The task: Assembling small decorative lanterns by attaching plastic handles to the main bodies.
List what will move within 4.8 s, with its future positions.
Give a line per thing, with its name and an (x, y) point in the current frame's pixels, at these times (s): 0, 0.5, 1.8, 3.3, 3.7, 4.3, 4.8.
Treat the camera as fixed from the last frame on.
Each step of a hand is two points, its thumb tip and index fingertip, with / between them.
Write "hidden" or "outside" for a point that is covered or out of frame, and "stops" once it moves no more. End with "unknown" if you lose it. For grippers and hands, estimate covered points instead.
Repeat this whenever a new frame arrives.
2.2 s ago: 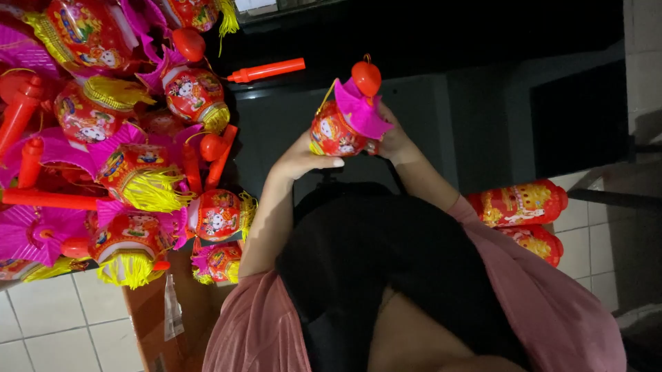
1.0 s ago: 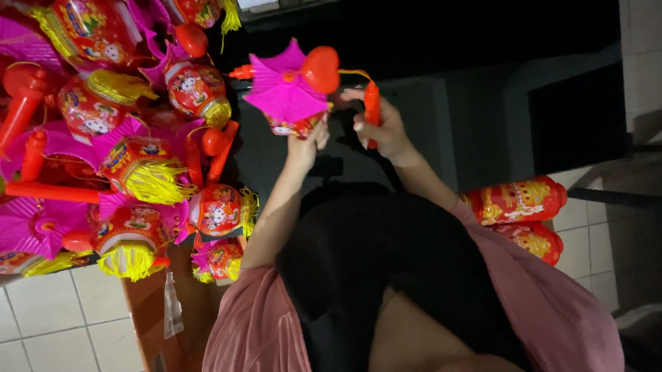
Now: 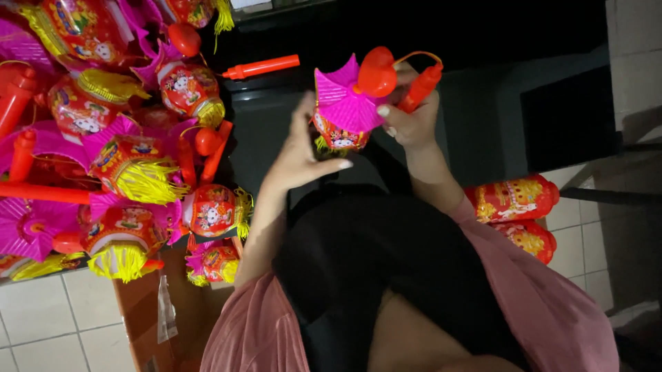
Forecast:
small red lantern with pink roof and yellow tassel: (344, 112) (345, 133) (305, 118) (333, 138) (321, 122) (337, 115) (320, 98)
red plastic lantern handle tube: (420, 89) (412, 108) (363, 103) (365, 91) (360, 102) (361, 87) (363, 112)
left hand: (347, 165)/(310, 98) (361, 175)/(324, 83) (283, 118)/(293, 98) (296, 116)/(321, 120) (292, 110)/(318, 106) (309, 129)/(314, 102) (327, 139)/(309, 95)
right hand: (380, 107)/(386, 80) (370, 136)/(384, 96) (364, 98)/(353, 95) (351, 113)/(352, 85) (346, 109)/(342, 87) (367, 109)/(344, 82) (351, 113)/(346, 98)

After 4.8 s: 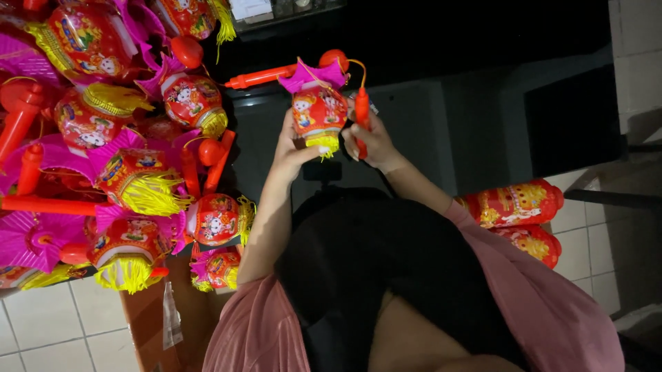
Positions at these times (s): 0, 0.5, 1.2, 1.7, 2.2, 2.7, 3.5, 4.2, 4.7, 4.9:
small red lantern with pink roof and yellow tassel: (319, 110) (336, 122) (334, 124) (332, 127) (300, 107) (280, 107) (262, 109) stops
left hand: (326, 149)/(308, 106) (319, 165)/(323, 107) (313, 134)/(314, 109) (339, 164)/(310, 100) (316, 126)/(300, 116) (310, 139)/(273, 129) (349, 107)/(349, 85) (338, 109)/(343, 96) (330, 104)/(335, 90) (329, 102)/(334, 89)
right hand: (349, 123)/(345, 109) (358, 131)/(351, 92) (357, 138)/(347, 101) (337, 151)/(355, 100) (367, 112)/(346, 100) (357, 113)/(347, 108) (359, 120)/(351, 113) (366, 131)/(364, 123) (375, 123)/(371, 120) (371, 123)/(373, 123)

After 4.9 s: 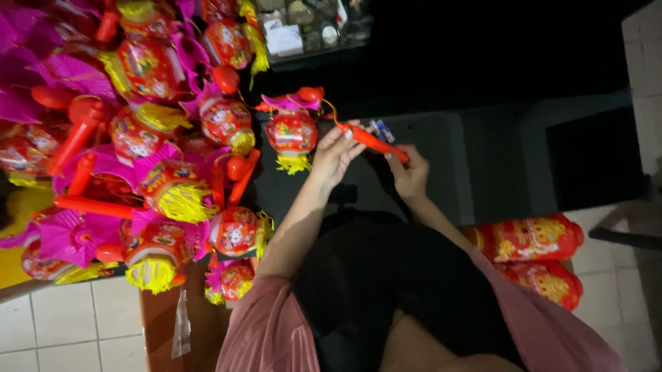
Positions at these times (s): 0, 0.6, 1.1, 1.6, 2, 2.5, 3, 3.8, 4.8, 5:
red plastic lantern handle tube: (375, 144) (378, 143) (381, 143) (377, 139) (387, 137) (347, 144) (342, 145) (351, 152) (359, 160) (360, 159)
blue and white batteries: (382, 131) (382, 131) (382, 131) (382, 131) (382, 131) (382, 131) (371, 127) (401, 117) (384, 124) (385, 124)
left hand: (352, 131)/(357, 120) (351, 130)/(357, 119) (352, 130)/(358, 119) (348, 127)/(354, 116) (341, 130)/(342, 129) (342, 130)/(335, 128) (339, 128)/(336, 127) (353, 136)/(348, 132) (368, 147)/(358, 143) (370, 147)/(359, 142)
right hand: (390, 152)/(391, 153) (388, 152)/(396, 149) (390, 150)/(400, 147) (392, 150)/(399, 143) (402, 148)/(403, 142) (388, 139)/(395, 127) (366, 130)/(372, 118) (411, 105)/(400, 109) (386, 121)/(389, 108) (385, 121)/(389, 109)

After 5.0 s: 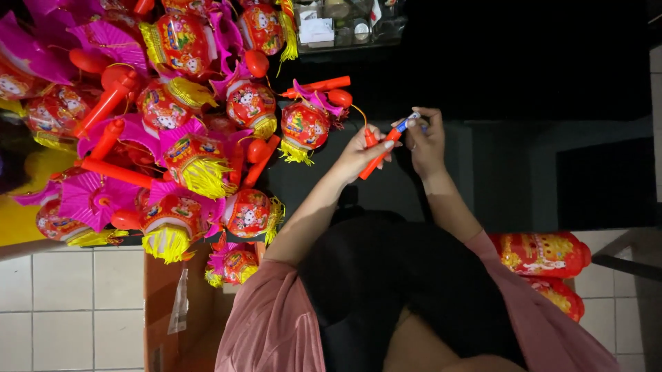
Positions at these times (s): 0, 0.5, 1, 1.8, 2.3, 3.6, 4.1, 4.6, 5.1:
right hand: (409, 119)/(414, 107) (402, 125)/(398, 117) (414, 116)/(414, 105) (414, 120)/(422, 110) (415, 128)/(414, 122) (411, 125)/(404, 128) (405, 129)/(401, 127) (399, 134)/(404, 127) (396, 135)/(403, 118)

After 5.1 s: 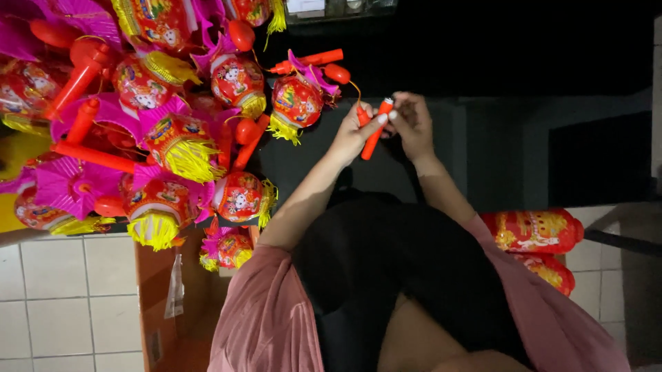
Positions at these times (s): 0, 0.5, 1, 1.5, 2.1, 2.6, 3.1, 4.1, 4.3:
red plastic lantern handle tube: (376, 130) (391, 114) (392, 119) (389, 117) (391, 114) (390, 113) (389, 120) (393, 133) (392, 130)
left hand: (385, 118)/(374, 115) (366, 98)/(369, 97) (375, 88)/(374, 84) (375, 91)/(373, 83) (383, 97)/(380, 81) (385, 100)/(381, 82) (385, 100)/(380, 85) (389, 121)/(385, 108) (387, 125)/(387, 105)
right hand: (391, 113)/(398, 96) (390, 131)/(395, 109) (388, 126)/(395, 107) (385, 125)/(393, 108) (392, 122)/(396, 107) (391, 120)/(389, 112) (380, 127)/(394, 115) (390, 139)/(398, 134) (397, 135)/(391, 138)

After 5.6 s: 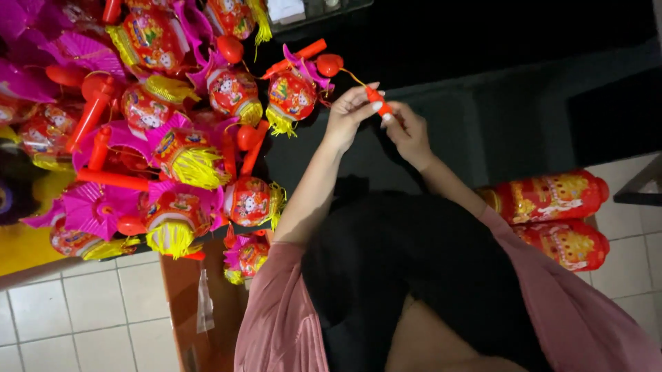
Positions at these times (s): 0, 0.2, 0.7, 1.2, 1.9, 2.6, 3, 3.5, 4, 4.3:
small red lantern with pink roof and yellow tassel: (292, 96) (292, 96) (292, 96) (292, 96) (292, 96) (309, 91) (349, 112) (369, 135) (359, 121) (369, 116)
red plastic lantern handle tube: (384, 109) (388, 111) (391, 121) (379, 119) (379, 114) (405, 117) (406, 121) (403, 121) (415, 114) (406, 117)
left hand: (382, 105)/(375, 83) (382, 104)/(376, 81) (379, 102)/(376, 82) (373, 95)/(378, 81) (378, 98)/(382, 86) (331, 109)/(298, 67) (335, 105)/(333, 93) (350, 127)/(357, 116) (363, 158)/(345, 108) (375, 141)/(360, 102)
right hand: (387, 115)/(384, 108) (379, 122)/(392, 106) (394, 108)/(380, 117) (379, 110)/(370, 110) (382, 107)/(372, 120) (403, 103)/(391, 111) (412, 111)/(400, 111) (407, 106)/(392, 114) (396, 129)/(400, 116) (406, 133)/(401, 116)

